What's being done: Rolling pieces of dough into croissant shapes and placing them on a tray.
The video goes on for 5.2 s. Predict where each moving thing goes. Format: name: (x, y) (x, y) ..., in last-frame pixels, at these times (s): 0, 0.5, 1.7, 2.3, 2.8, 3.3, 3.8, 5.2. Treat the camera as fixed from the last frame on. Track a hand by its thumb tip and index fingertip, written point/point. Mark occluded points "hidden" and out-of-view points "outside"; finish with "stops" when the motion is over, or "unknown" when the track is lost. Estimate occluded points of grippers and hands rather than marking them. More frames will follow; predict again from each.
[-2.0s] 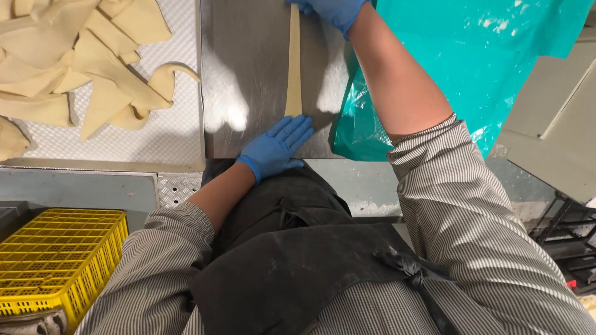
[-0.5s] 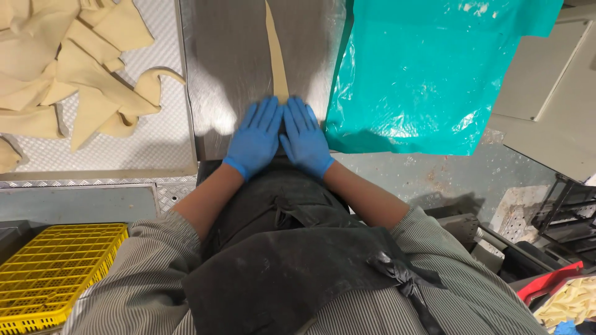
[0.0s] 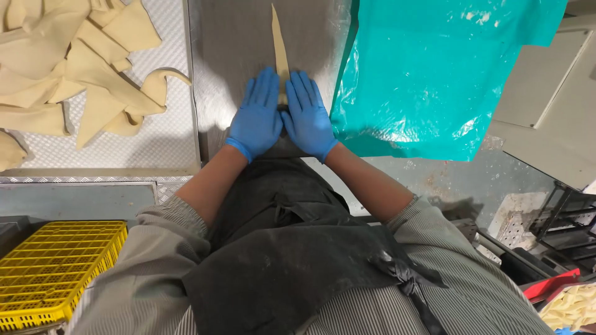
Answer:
long dough triangle for a croissant: (281, 67) (273, 84) (336, 163) (343, 161) (334, 159) (362, 119) outside hidden
dough triangle with a curled tip: (156, 86) (156, 86) (156, 86) (156, 86) (156, 86) (156, 86) (156, 86) (212, 75)
left hand: (277, 113)/(273, 79) (247, 135)/(227, 103) (283, 178)/(289, 161) (286, 165)/(293, 149) (311, 166)/(318, 153) (306, 139)/(298, 115) (242, 128)/(241, 116) (205, 86)/(196, 63)
right hand: (283, 116)/(286, 86) (276, 102)/(269, 81) (351, 172)/(329, 140) (353, 172)/(329, 137) (343, 164)/(321, 131) (380, 119)/(363, 92) outside (283, 98)/(277, 77)

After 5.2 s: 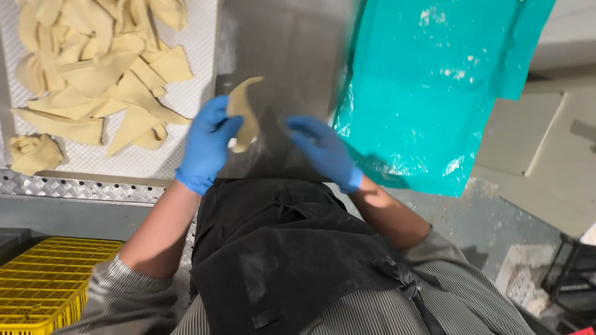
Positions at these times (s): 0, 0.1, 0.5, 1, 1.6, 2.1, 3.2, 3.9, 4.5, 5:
dough triangle with a curled tip: (242, 115) (270, 115) (281, 128) (276, 121) (278, 110) (273, 106) (279, 111) (277, 102) (271, 97) (288, 150)
left hand: (239, 121)/(234, 104) (261, 122)/(259, 95) (275, 140)/(271, 124) (287, 180)/(289, 151) (286, 184)/(291, 150) (283, 173)/(285, 147) (277, 165)/(281, 142) (273, 156)/(278, 131) (245, 151)/(233, 125) (259, 157)/(268, 150)
right hand: (298, 134)/(294, 118) (280, 133)/(277, 120) (286, 145)/(292, 140) (276, 125)/(284, 120) (276, 83)/(274, 81) (278, 80)/(278, 75) (284, 168)/(287, 144) (281, 154)/(283, 129) (274, 122)/(268, 104) (305, 147)/(297, 130)

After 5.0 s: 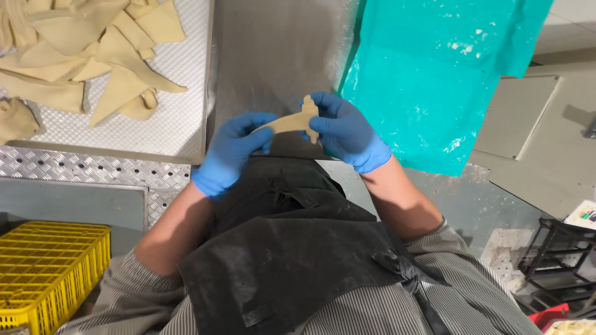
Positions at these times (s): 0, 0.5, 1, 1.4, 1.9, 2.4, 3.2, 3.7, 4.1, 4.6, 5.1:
dough triangle with a curled tip: (300, 122) (355, 162) (367, 164) (378, 158) (368, 148) (379, 136) outside outside hidden hidden hidden
pointed dough triangle for a croissant: (132, 63) (132, 63) (132, 63) (132, 63) (132, 63) (132, 63) (132, 63) (144, 61) (154, 59) (166, 57) (276, 95)
left hand: (266, 130)/(275, 122) (282, 154)/(288, 142) (302, 152)/(306, 145) (304, 147)/(309, 141) (318, 141)/(322, 135) (321, 133)/(321, 118) (225, 134)/(228, 130) (184, 88)/(150, 54) (170, 96)/(178, 66) (157, 63)/(168, 40) (280, 83)/(287, 79)
right hand: (317, 119)/(307, 100) (354, 156)/(335, 131) (359, 167)/(339, 141) (364, 162)/(347, 134) (356, 152)/(337, 125) (356, 139)/(341, 121) outside (414, 51)/(430, 28) (366, 108)/(374, 93) (342, 132)/(352, 114) (297, 116)/(291, 107)

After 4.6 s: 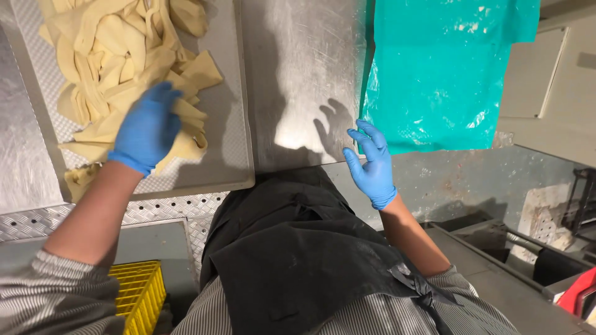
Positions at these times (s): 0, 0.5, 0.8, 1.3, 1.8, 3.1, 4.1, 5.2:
pointed dough triangle for a croissant: (179, 104) (282, 120) (313, 105) (288, 108) (287, 117) (284, 95) (285, 103) (283, 101)
left hand: (172, 116)/(178, 95) (280, 115)/(286, 108) (306, 113)/(297, 88) (303, 173)/(302, 141) (301, 179)/(301, 142) (298, 167)/(299, 135) (284, 158)/(285, 138) (246, 161)/(229, 134)
right hand: (345, 149)/(350, 131) (300, 141)/(294, 133) (324, 113)/(318, 105) (289, 120)/(298, 113) (283, 121)/(290, 106) (296, 52)/(296, 39) (297, 163)/(294, 140) (284, 154)/(280, 127)

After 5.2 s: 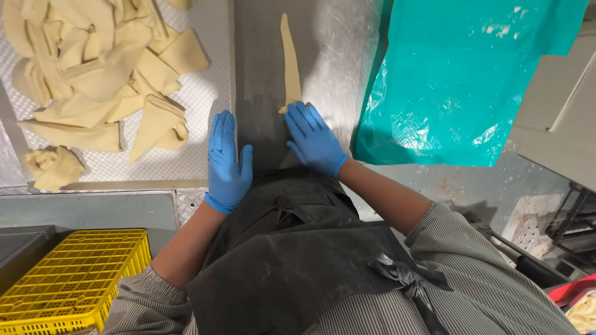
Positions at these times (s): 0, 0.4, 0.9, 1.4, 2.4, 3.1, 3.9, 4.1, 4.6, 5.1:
pointed dough triangle for a croissant: (292, 79) (272, 97) (324, 208) (384, 217) (499, 189) (508, 179) (542, 64) outside outside outside
left hand: (247, 145)/(230, 114) (251, 146)/(234, 116) (277, 183)/(286, 169) (325, 192)/(330, 181) (394, 164)/(396, 151) (413, 160)/(414, 149) (397, 150)/(387, 127) (377, 150)/(369, 132) (294, 133)/(286, 122) (194, 46)/(186, 9)
right hand: (288, 138)/(286, 109) (288, 111)/(280, 95) (340, 177)/(326, 153) (377, 188)/(360, 160) (447, 173)/(418, 144) (449, 164)/(423, 135) (489, 70)/(485, 42) outside outside (428, 94)/(437, 78)

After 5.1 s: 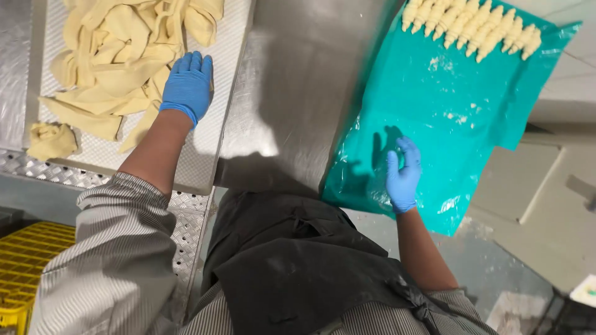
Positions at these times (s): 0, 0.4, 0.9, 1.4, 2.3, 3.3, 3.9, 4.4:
wide dough triangle for a croissant: (194, 81) (201, 79) (285, 136) (304, 140) (300, 128) (306, 125) (307, 114) (308, 115)
left hand: (208, 82)/(208, 55) (197, 85)/(207, 91) (280, 154)/(286, 148) (304, 197)/(316, 167) (301, 201)/(317, 170) (293, 173)/(299, 152) (293, 154)/(302, 130) (288, 153)/(291, 122)
right hand: (391, 151)/(399, 139) (372, 165)/(382, 151) (307, 139)/(289, 140) (301, 137)/(300, 135) unknown

